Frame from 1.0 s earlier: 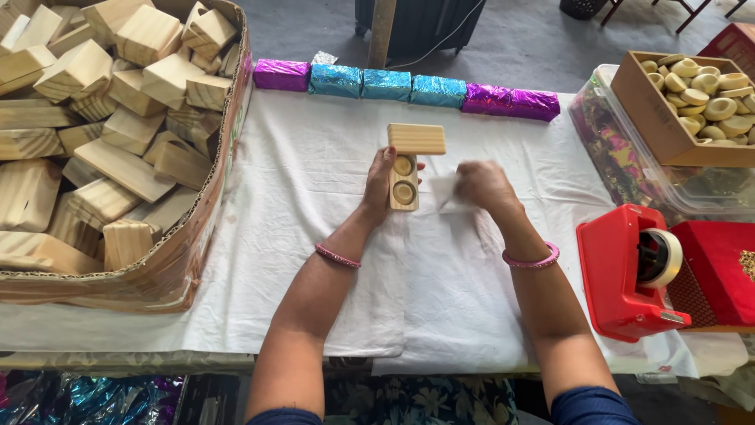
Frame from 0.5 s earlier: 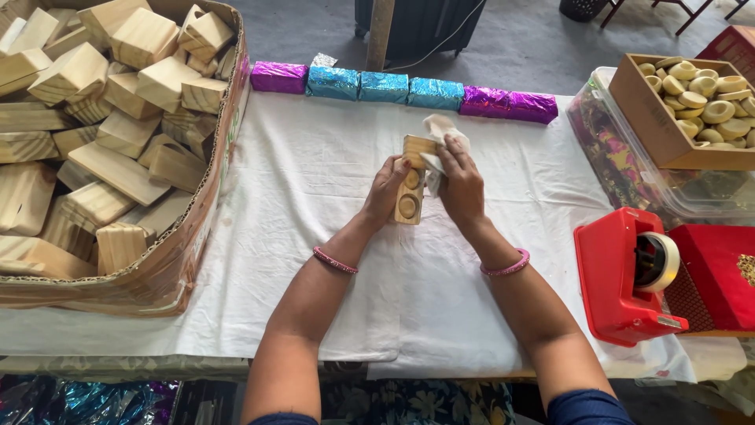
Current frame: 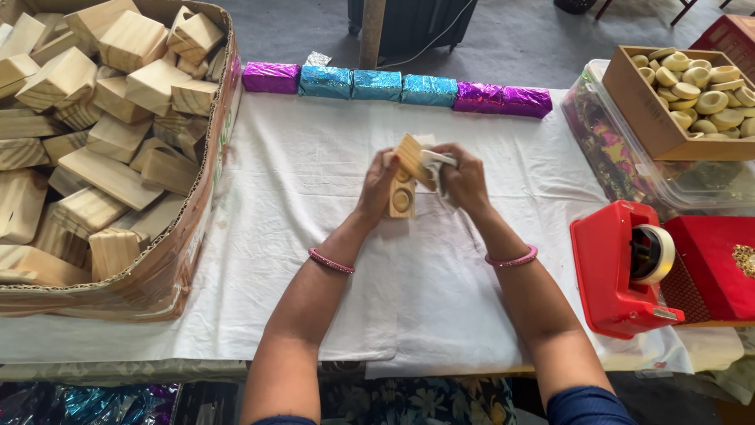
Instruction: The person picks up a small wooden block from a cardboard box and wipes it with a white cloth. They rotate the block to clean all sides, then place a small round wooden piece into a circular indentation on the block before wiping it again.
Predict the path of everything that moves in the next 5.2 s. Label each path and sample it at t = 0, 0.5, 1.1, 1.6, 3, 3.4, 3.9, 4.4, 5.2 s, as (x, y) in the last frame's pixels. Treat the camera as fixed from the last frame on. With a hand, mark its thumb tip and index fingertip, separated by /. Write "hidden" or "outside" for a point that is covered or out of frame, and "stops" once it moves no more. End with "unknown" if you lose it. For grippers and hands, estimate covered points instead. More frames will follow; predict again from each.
wooden block with swivel lid: (405, 179) (382, 186) (378, 187) (373, 164) (402, 164) (406, 193) (376, 157) (431, 173) (412, 160)
white wiping cloth: (436, 169) (395, 172) (389, 176) (384, 181) (426, 173) (418, 174) (387, 206) (466, 164) (409, 231)
left hand: (394, 156)/(401, 151) (366, 151)/(399, 148) (368, 161)/(396, 155) (367, 148)/(364, 140) (396, 169)/(375, 146) (406, 174)/(416, 158) (362, 152)/(346, 132) (425, 189)/(408, 146) (401, 168)/(391, 143)
right hand: (445, 161)/(433, 152) (391, 202)/(386, 174) (381, 216)/(383, 177) (385, 212)/(382, 185) (443, 162)/(444, 148) (420, 177)/(421, 163) (385, 197)/(398, 162) (463, 161)/(472, 143) (413, 175)/(412, 159)

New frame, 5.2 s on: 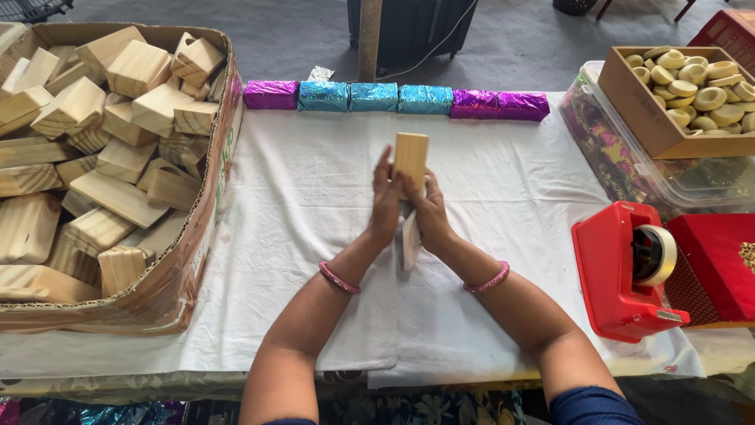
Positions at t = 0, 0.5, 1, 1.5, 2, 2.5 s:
wooden block with swivel lid: (409, 164) (429, 196) (419, 192) (380, 161) (425, 180) (416, 186)
white wiping cloth: (409, 234) (448, 176) (428, 164) (404, 230) (455, 150) (437, 147)
left hand: (399, 173)/(389, 149) (433, 201)/(428, 170) (421, 191)/(417, 163) (373, 163)/(350, 142) (428, 198)/(425, 165) (410, 176)/(416, 157)
right hand: (410, 179)/(409, 164) (455, 156)/(461, 140) (423, 170)/(420, 149) (390, 187)/(392, 166) (450, 159)/(456, 138) (422, 167)/(421, 147)

